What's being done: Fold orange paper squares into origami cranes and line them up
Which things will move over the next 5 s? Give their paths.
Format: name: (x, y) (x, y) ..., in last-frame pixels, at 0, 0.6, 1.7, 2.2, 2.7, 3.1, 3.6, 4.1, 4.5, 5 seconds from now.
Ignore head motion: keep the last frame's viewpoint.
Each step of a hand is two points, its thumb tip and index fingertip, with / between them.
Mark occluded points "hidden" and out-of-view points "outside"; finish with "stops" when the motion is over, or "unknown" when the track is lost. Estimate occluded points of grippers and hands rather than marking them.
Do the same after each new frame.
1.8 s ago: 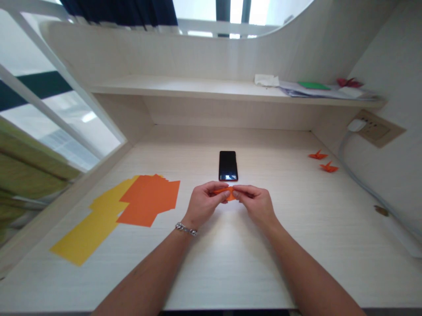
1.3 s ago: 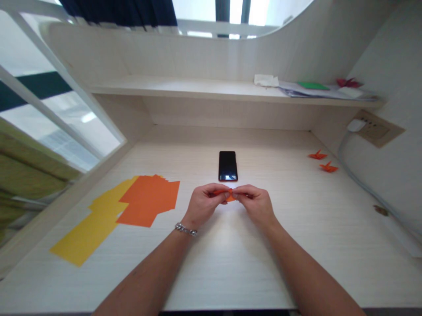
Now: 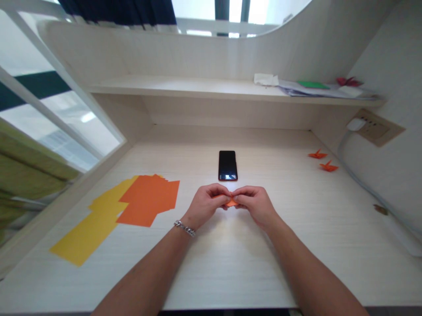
right hand: (233, 198)/(231, 194) (232, 196)/(231, 195) (231, 196)/(230, 195) (230, 198)/(234, 194) (233, 197)/(240, 193) (233, 195)/(239, 194) (235, 197)/(239, 192) (237, 197)/(240, 194) (235, 193)/(237, 192) (234, 196)/(236, 193)

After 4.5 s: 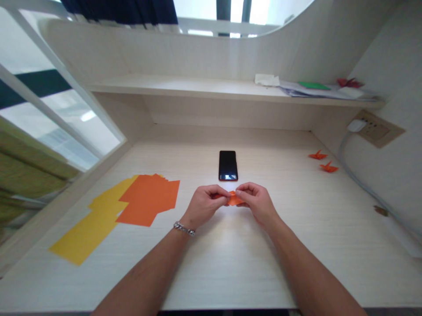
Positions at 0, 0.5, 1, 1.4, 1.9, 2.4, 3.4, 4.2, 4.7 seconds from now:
left hand: (228, 200)/(232, 198) (229, 196)/(230, 193) (231, 197)/(230, 191) (232, 197)/(229, 191) (226, 190)/(225, 181) (232, 194)/(225, 180) (232, 196)/(231, 193) (230, 200)/(232, 198) (230, 201)/(232, 199)

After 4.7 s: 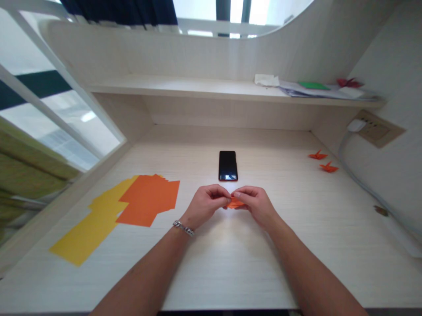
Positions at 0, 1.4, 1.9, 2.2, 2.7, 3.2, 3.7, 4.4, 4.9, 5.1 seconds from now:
left hand: (230, 201)/(232, 199) (230, 201)/(232, 199) (229, 199)/(232, 197) (229, 199)/(232, 197) (229, 196)/(232, 194) (231, 199)/(231, 196) (230, 196)/(231, 190) (234, 204)/(231, 192) stops

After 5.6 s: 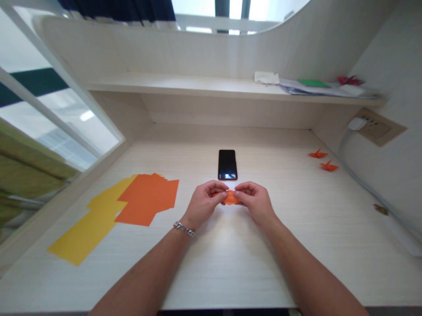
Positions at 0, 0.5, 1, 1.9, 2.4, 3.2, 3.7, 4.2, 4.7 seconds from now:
partly folded orange origami paper: (231, 197) (230, 197) (230, 199) (232, 186) (231, 198) stops
left hand: (229, 195)/(229, 191) (228, 194)/(228, 190) (227, 192)/(231, 185) (232, 198)/(238, 186) (231, 196)/(232, 192) (231, 199)/(231, 198) (229, 197)/(231, 197) stops
right hand: (233, 193)/(236, 190) (235, 192)/(235, 189) (233, 195)/(236, 189) (234, 189)/(231, 185) (234, 197)/(231, 197) stops

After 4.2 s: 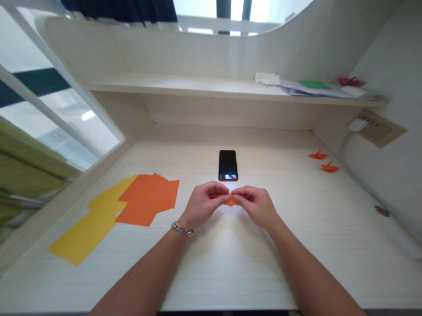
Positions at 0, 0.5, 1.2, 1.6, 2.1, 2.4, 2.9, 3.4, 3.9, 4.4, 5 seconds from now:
partly folded orange origami paper: (231, 201) (231, 201) (230, 200) (231, 202) (229, 199) (229, 203) (231, 192) (232, 193) (233, 201) stops

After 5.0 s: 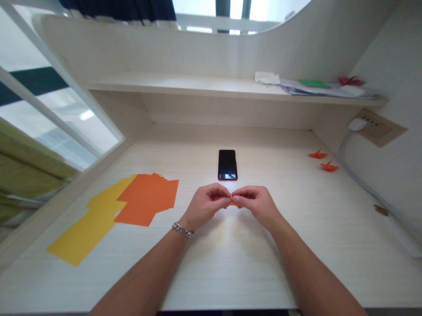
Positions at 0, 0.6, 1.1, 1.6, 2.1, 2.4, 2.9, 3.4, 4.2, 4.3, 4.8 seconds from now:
partly folded orange origami paper: (232, 201) (232, 200) (232, 200) (232, 200) (231, 199) (231, 195) (229, 197) (232, 188) stops
left hand: (231, 201)/(231, 199) (232, 199)/(231, 192) (231, 199)/(228, 193) (231, 199)/(229, 194) (231, 197)/(231, 195) (230, 196)/(229, 191) (226, 192)/(227, 183) (231, 194)/(227, 189) (232, 193)/(232, 192) stops
right hand: (234, 200)/(232, 196) (234, 198)/(232, 195) (233, 198)/(237, 195) (233, 198)/(236, 195) (233, 199)/(232, 194) (234, 196)/(233, 189) (235, 196)/(232, 193) (237, 189)/(235, 187) (236, 189)/(236, 188) (236, 190)/(237, 190) (237, 192)/(233, 188)

